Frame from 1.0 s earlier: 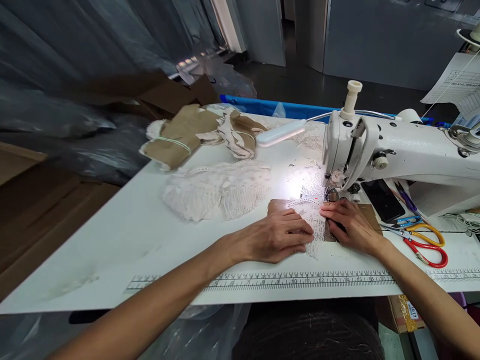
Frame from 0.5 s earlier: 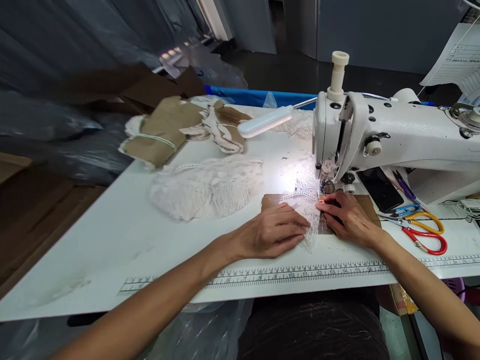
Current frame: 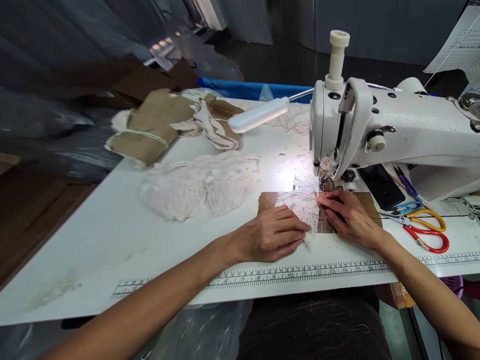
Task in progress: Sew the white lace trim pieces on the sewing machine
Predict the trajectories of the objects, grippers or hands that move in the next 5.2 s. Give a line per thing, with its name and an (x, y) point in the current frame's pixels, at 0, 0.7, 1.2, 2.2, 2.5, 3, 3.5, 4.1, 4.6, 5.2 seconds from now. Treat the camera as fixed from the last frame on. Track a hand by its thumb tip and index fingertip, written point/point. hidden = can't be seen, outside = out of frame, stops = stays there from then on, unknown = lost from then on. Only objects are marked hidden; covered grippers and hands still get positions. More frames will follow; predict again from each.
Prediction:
white lace trim piece: (301, 214) (300, 213) (300, 213) (305, 218) (309, 209) (308, 208) (309, 208) (310, 204) stops
left hand: (302, 236)/(306, 241) (301, 237)/(303, 240) (301, 242)/(306, 245) (312, 216)/(312, 200) (315, 206)/(315, 194) (313, 202)/(316, 192) (312, 203)/(318, 191) (313, 203)/(319, 192) (315, 202)/(318, 191) (312, 206)/(319, 200)
right hand: (329, 210)/(315, 200) (329, 220)/(313, 215) (328, 220)/(313, 216) (326, 222)/(313, 216) (328, 214)/(315, 207) (329, 213)/(316, 204) (329, 214)/(315, 204) (328, 212)/(316, 203) (327, 211)/(317, 203) (327, 209)/(317, 199)

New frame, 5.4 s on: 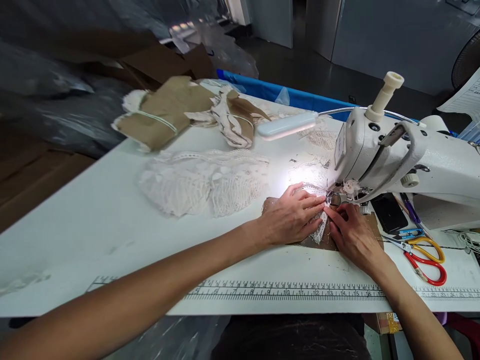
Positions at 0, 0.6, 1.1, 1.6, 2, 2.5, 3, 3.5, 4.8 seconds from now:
white lace trim piece: (317, 212) (317, 208) (316, 207) (319, 208) (315, 204) (317, 202) (317, 202) (315, 205) (312, 197)
left hand: (321, 218)/(324, 210) (322, 198)/(322, 191) (317, 200)/(320, 199) (320, 221)/(313, 223) (323, 224)/(320, 222) (321, 221)/(323, 223) (321, 225)/(320, 229) (318, 232)/(319, 233) (313, 234)/(323, 218)
right hand: (331, 222)/(323, 208) (331, 220)/(324, 205) (343, 219)/(333, 207) (329, 235)/(326, 217) (328, 224)/(325, 222) (330, 235)/(320, 230) (336, 219)/(326, 211) (333, 225)/(322, 215) (332, 224)/(322, 212)

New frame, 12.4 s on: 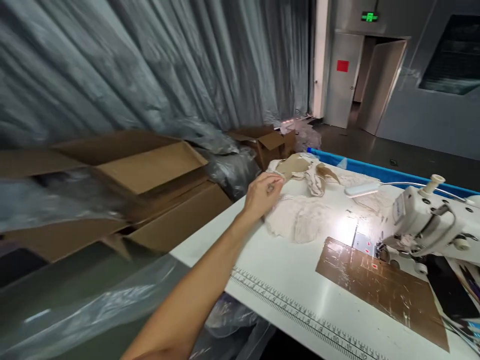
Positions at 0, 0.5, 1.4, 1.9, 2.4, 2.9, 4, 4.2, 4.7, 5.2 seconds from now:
white lace trim piece: hidden (299, 216) (356, 286) (376, 280) (384, 283) (363, 277) (356, 275) stops
left hand: (282, 181)/(285, 183) (292, 197)/(291, 200) (365, 275)/(383, 274) (359, 265)/(367, 260) (365, 291)/(378, 277) (376, 283)/(366, 251) (361, 269)/(356, 247) (357, 269)/(355, 247) (353, 256)/(351, 243) (356, 260)/(352, 246)

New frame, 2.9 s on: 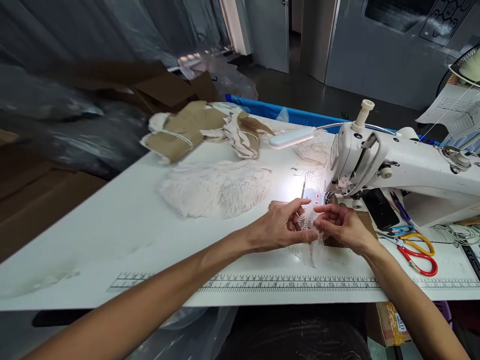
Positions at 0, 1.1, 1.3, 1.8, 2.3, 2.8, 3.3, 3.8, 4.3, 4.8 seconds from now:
left hand: (319, 232)/(313, 205) (308, 223)/(304, 204) (305, 224)/(303, 205) (299, 214)/(298, 202) (302, 217)/(300, 204) (303, 219)/(300, 204) (301, 218)/(300, 203) (296, 210)/(299, 203) (293, 209)/(297, 201) (313, 221)/(315, 216)
right hand: (313, 220)/(313, 213) (327, 228)/(316, 220) (328, 228)/(317, 219) (325, 221)/(315, 207) (327, 226)/(315, 217) (326, 225)/(316, 217) (330, 234)/(315, 228) (331, 233)/(315, 227) (330, 234)/(314, 228) (328, 235)/(314, 228)

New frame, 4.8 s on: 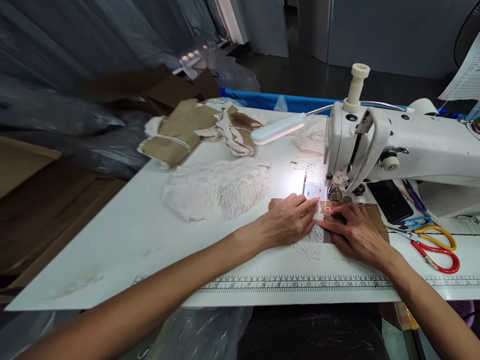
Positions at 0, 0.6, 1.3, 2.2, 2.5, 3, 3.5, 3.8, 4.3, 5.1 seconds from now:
white lace trim piece: (311, 228) (315, 218) (316, 217) (316, 212) (317, 211) (317, 206) stops
left hand: (315, 218)/(318, 211) (320, 209)/(323, 203) (319, 211)/(325, 204) (322, 209)/(323, 211) (321, 212)/(324, 209) (323, 205)/(324, 200) (322, 204)/(323, 197) (311, 198)/(315, 191) (321, 216)/(315, 219) (320, 211)/(321, 214)
right hand: (333, 231)/(318, 224) (335, 223)/(321, 213) (335, 223)/(322, 213) (334, 221)/(323, 213) (335, 221)/(323, 212) (334, 216)/(325, 203) (342, 212)/(336, 197) (361, 216)/(352, 204) (355, 222)/(343, 211) (333, 224)/(323, 216)

